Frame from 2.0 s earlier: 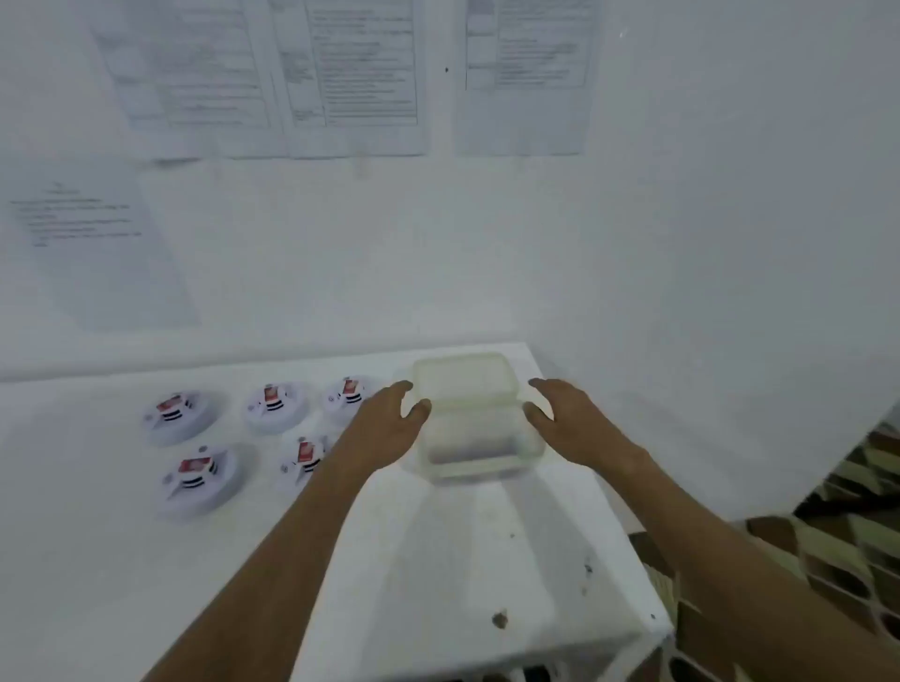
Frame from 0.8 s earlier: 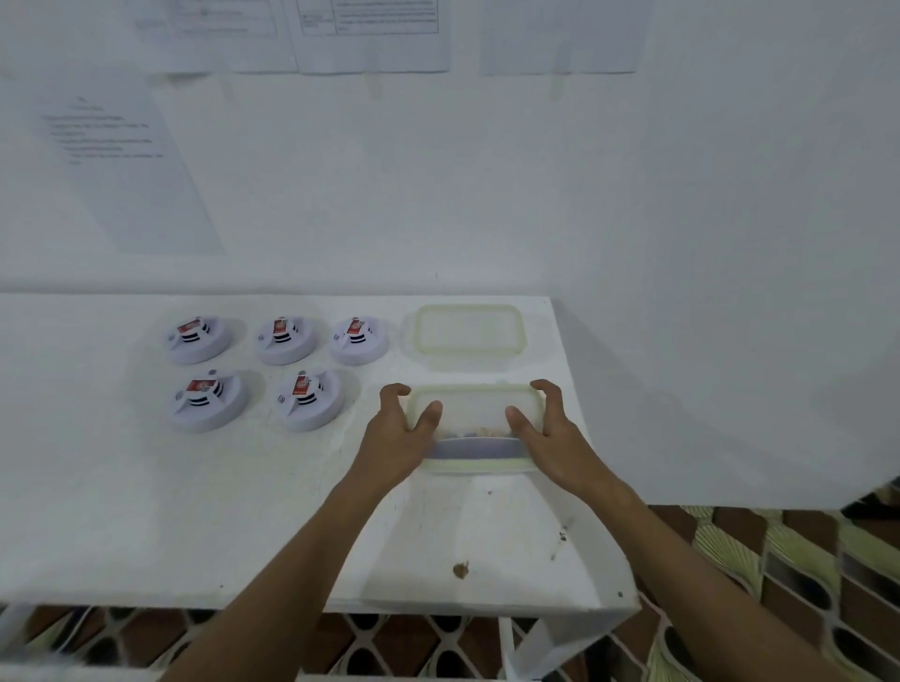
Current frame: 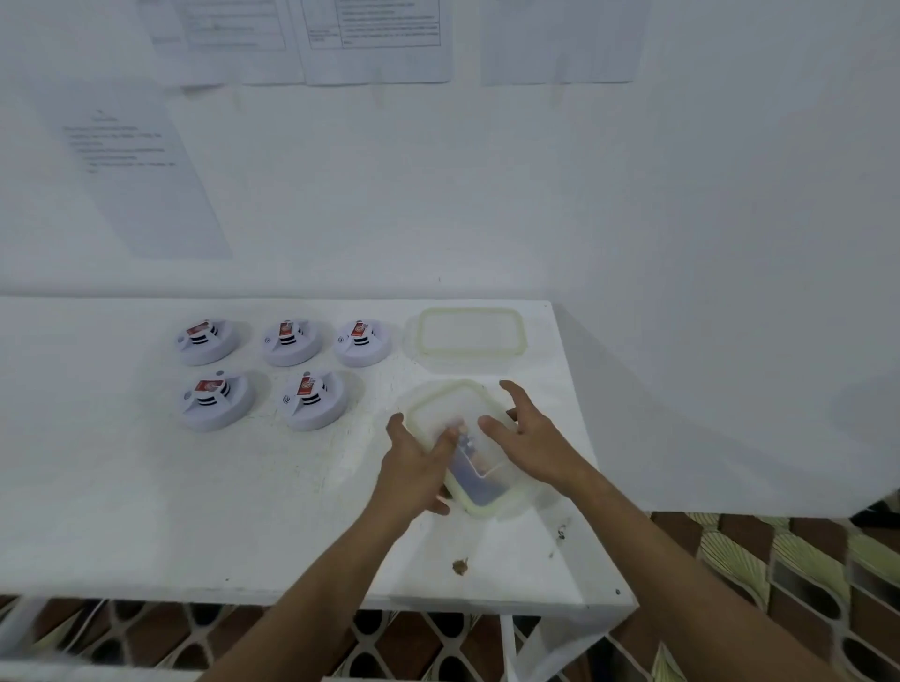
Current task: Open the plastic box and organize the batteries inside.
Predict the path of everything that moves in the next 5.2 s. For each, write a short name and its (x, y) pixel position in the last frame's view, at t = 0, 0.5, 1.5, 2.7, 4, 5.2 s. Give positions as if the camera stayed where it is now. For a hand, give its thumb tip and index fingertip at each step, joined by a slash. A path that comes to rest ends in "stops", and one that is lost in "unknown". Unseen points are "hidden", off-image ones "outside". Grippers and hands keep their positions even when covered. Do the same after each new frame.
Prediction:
clear lid with green rim: (465, 442) (472, 442) (462, 439) (499, 392) (474, 267) (458, 249)
left hand: (457, 424)/(414, 407) (459, 423)/(417, 426) (448, 418)/(416, 411) (438, 387)/(388, 353) (436, 287)/(403, 262) (454, 329)/(415, 324)
right hand: (480, 415)/(496, 378) (480, 415)/(505, 378) (468, 414)/(499, 379) (527, 392)/(566, 342) (512, 284)/(539, 258) (503, 325)/(530, 314)

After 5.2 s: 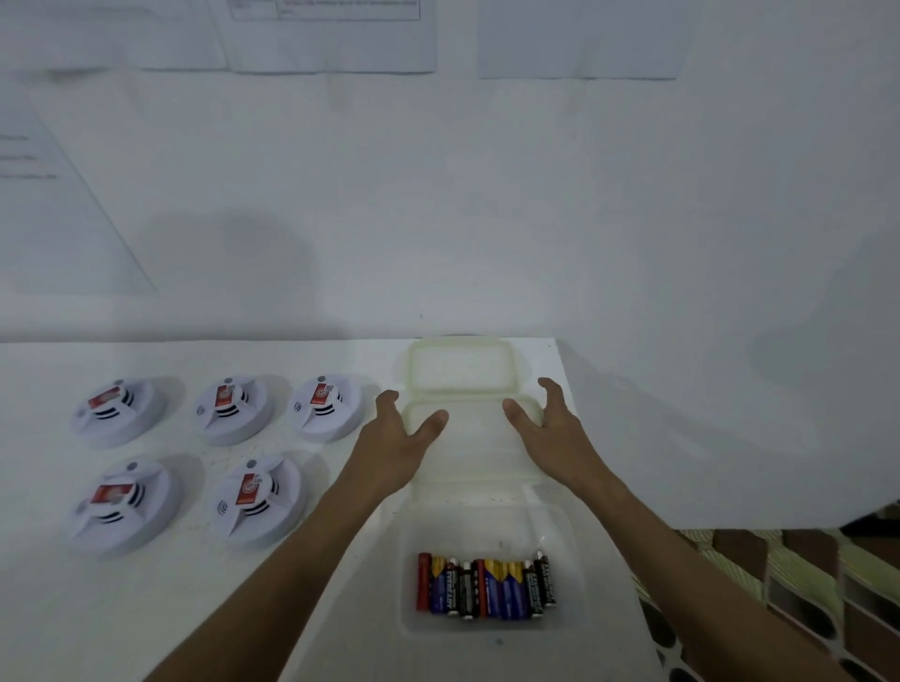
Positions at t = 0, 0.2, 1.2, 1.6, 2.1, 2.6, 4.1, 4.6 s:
clear lid with green rim: (472, 437) (471, 437) (465, 411) (463, 415) (463, 427) (474, 419) (465, 357) (466, 359)
clear plastic box: (472, 451) (471, 451) (466, 429) (467, 433) (464, 442) (461, 423) stops
left hand: (446, 407)/(394, 390) (447, 403)/(399, 398) (443, 392)/(387, 364) (444, 402)/(400, 380) (440, 374)/(388, 325) (424, 410)/(385, 366) (423, 347)/(384, 315) (447, 612)/(379, 472)
right hand: (508, 397)/(538, 373) (505, 396)/(538, 381) (461, 379)/(486, 340) (455, 391)/(488, 346) (483, 456)/(527, 368) (521, 405)/(559, 365) (508, 357)/(542, 316) (559, 554)/(595, 453)

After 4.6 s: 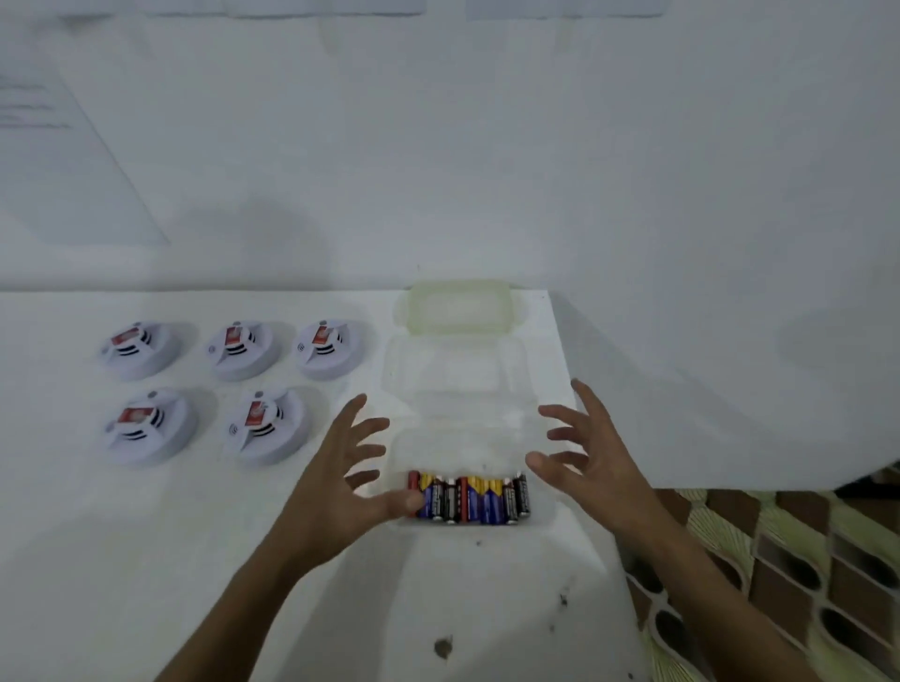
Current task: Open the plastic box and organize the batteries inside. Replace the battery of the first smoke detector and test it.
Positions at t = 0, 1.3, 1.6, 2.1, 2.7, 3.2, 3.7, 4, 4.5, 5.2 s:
clear plastic box of batteries: (465, 477) (467, 424) (448, 422) stops
white round smoke detector: (266, 423) (266, 423) (266, 423) (266, 423) (271, 415) (280, 399) (250, 404) (256, 396) (263, 384) (302, 380)
white mounting plate: hidden hidden hidden hidden hidden (304, 396) (292, 394) (300, 386) (305, 377) (337, 376)
left hand: (426, 502)/(371, 392) (433, 473)/(374, 374) (347, 425)/(301, 348) (241, 449)/(210, 377) (252, 455)/(226, 360) (230, 455)/(215, 349) (217, 469)/(230, 367) (212, 424)/(226, 353) (230, 416)/(229, 354) (266, 414)/(280, 351)
right hand: (530, 462)/(570, 378) (509, 466)/(561, 366) (438, 444)/(478, 342) (254, 453)/(301, 360) (246, 456)/(278, 366) (240, 442)/(261, 346) (232, 464)/(235, 359) (238, 464)/(231, 355) (246, 444)/(234, 345) (288, 433)/(285, 340)

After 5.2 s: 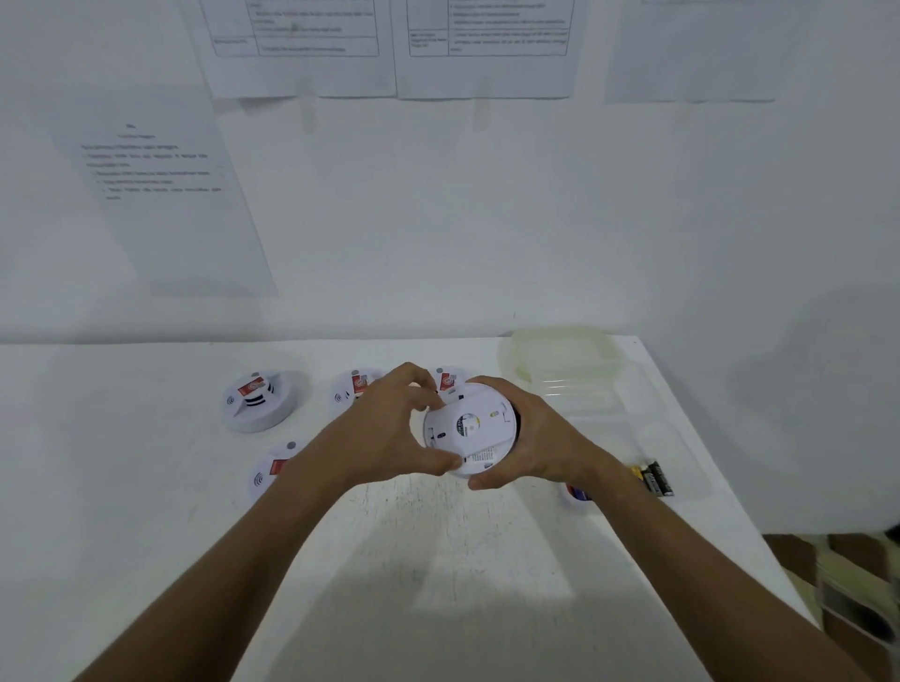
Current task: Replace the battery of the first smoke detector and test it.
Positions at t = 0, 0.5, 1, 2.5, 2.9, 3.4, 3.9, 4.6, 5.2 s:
white round smoke detector: (470, 427) (472, 440) (477, 444) (502, 438) (505, 442) (551, 426) (615, 390) (666, 367) (655, 380)
white mounting plate: (467, 423) (467, 432) (471, 435) (440, 502) stops
black AA battery: hidden hidden hidden (474, 441) (476, 446) (525, 430) (607, 382) (568, 391) (574, 406)
black AA battery: hidden hidden hidden (487, 438) (489, 442) (532, 426) (595, 388) (648, 367) (639, 381)
left hand: (466, 462)/(447, 399) (462, 481)/(446, 423) (469, 484)/(450, 426) (476, 472)/(480, 419) (477, 480)/(475, 436) (521, 449)/(512, 421) (611, 402)/(599, 382) (565, 368)/(554, 368) (561, 377)/(554, 382)
right hand: (472, 482)/(460, 387) (478, 497)/(463, 399) (486, 499)/(468, 399) (507, 498)/(492, 399) (507, 502)/(496, 408) (552, 481)/(537, 390) (619, 440)/(601, 360) (665, 417)/(658, 341) (657, 427)/(647, 355)

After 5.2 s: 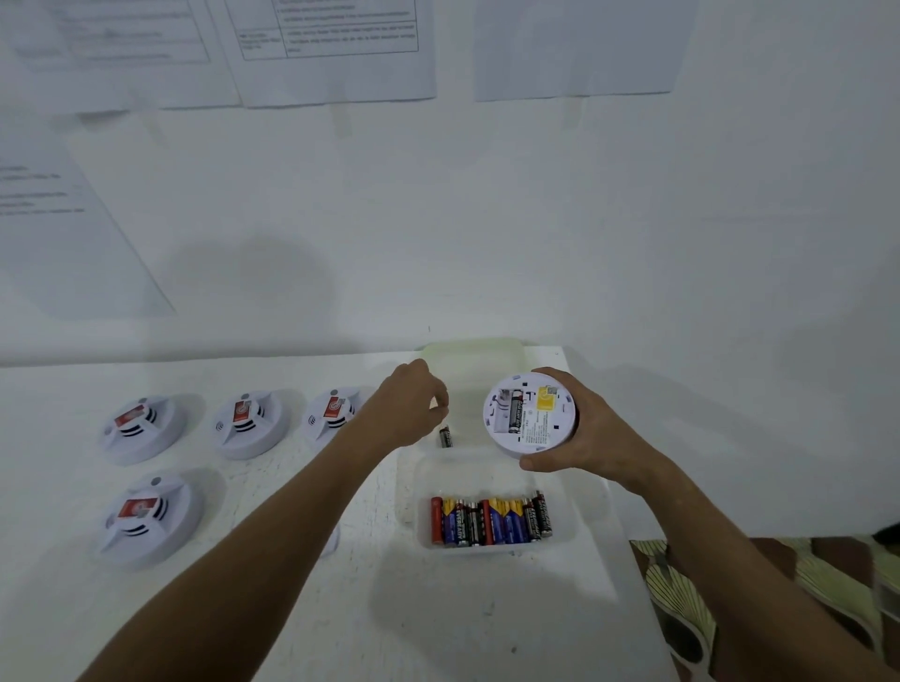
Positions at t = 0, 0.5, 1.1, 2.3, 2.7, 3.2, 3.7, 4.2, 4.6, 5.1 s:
white round smoke detector: (529, 413) (518, 407) (502, 411) (535, 417) (560, 433) (586, 471) (579, 466) (573, 456) (570, 458) (598, 467)
black AA battery: (516, 412) (502, 407) (487, 410) (453, 440) stops
blue and yellow AA battery: (496, 520) (496, 520) (496, 520) (496, 520) (496, 520) (502, 513) (542, 440) (543, 452) (539, 451) (568, 461)
left hand: (448, 404)/(445, 408) (492, 417)/(496, 383) (487, 423)/(482, 383) (459, 418)/(454, 406) (490, 448)/(478, 435) (511, 523)/(496, 495) (541, 428)/(530, 415) (541, 471)/(542, 462) (548, 473)/(528, 401) (531, 465)/(518, 461)
right hand: (525, 466)/(522, 385) (520, 466)/(509, 371) (503, 469)/(494, 375) (530, 470)/(526, 384) (556, 491)/(553, 398) (581, 533)/(576, 432) (571, 529)/(568, 428) (564, 518)/(563, 423) (564, 517)/(559, 421) (592, 525)/(589, 425)

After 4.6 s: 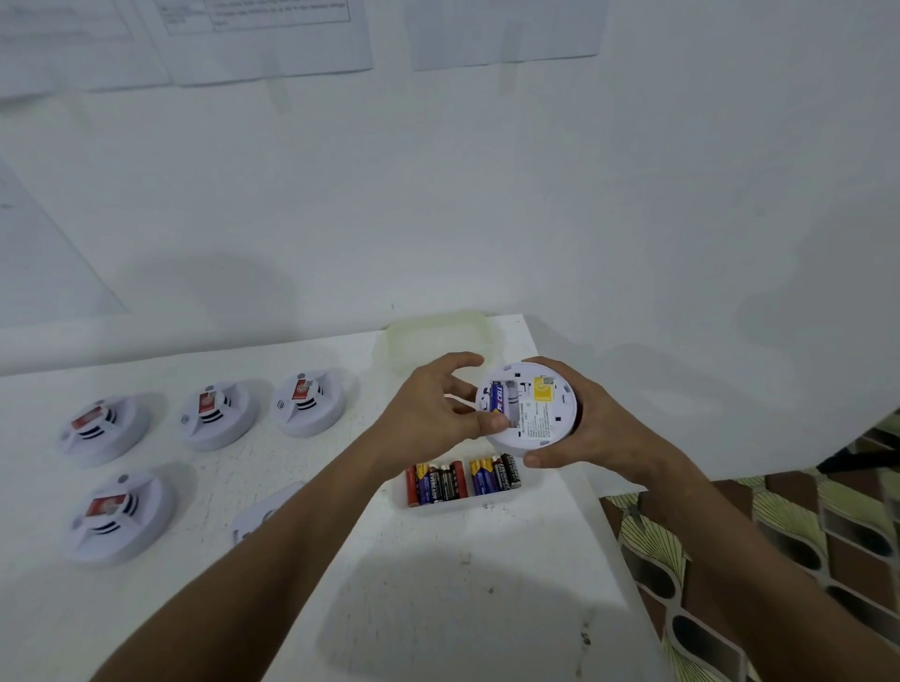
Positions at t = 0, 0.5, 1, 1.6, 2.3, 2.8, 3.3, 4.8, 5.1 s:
white round smoke detector: (529, 406) (554, 411) (561, 429) (517, 415) (359, 434) (314, 451) (329, 456) (297, 494) (295, 490)
white mounting plate: (264, 515) (264, 515) (264, 515) (264, 515) (264, 515) (264, 515) (267, 524) (282, 494) (284, 488)
blue and yellow AA battery: (498, 401) (526, 408) (532, 425) (484, 413) (318, 448) (268, 470) (281, 472) hidden hidden
blue and yellow AA battery: (478, 475) (478, 475) (476, 473) (461, 382) (334, 441) (288, 460) (302, 463) hidden hidden
left hand: (508, 420)/(486, 358) (495, 418)/(483, 418) (483, 471)/(469, 461) (456, 368)/(452, 360) (341, 488)/(343, 403) (292, 507)/(299, 438) (273, 555)/(254, 507) (264, 540)/(293, 446) (256, 528)/(271, 434)
right hand: (526, 460)/(517, 375) (552, 464)/(544, 374) (561, 484)/(552, 399) (517, 473)/(503, 380) (369, 495)/(342, 395) (327, 512)/(295, 412) (344, 517)/(313, 425) (308, 561)/(284, 450) (303, 564)/(289, 445)

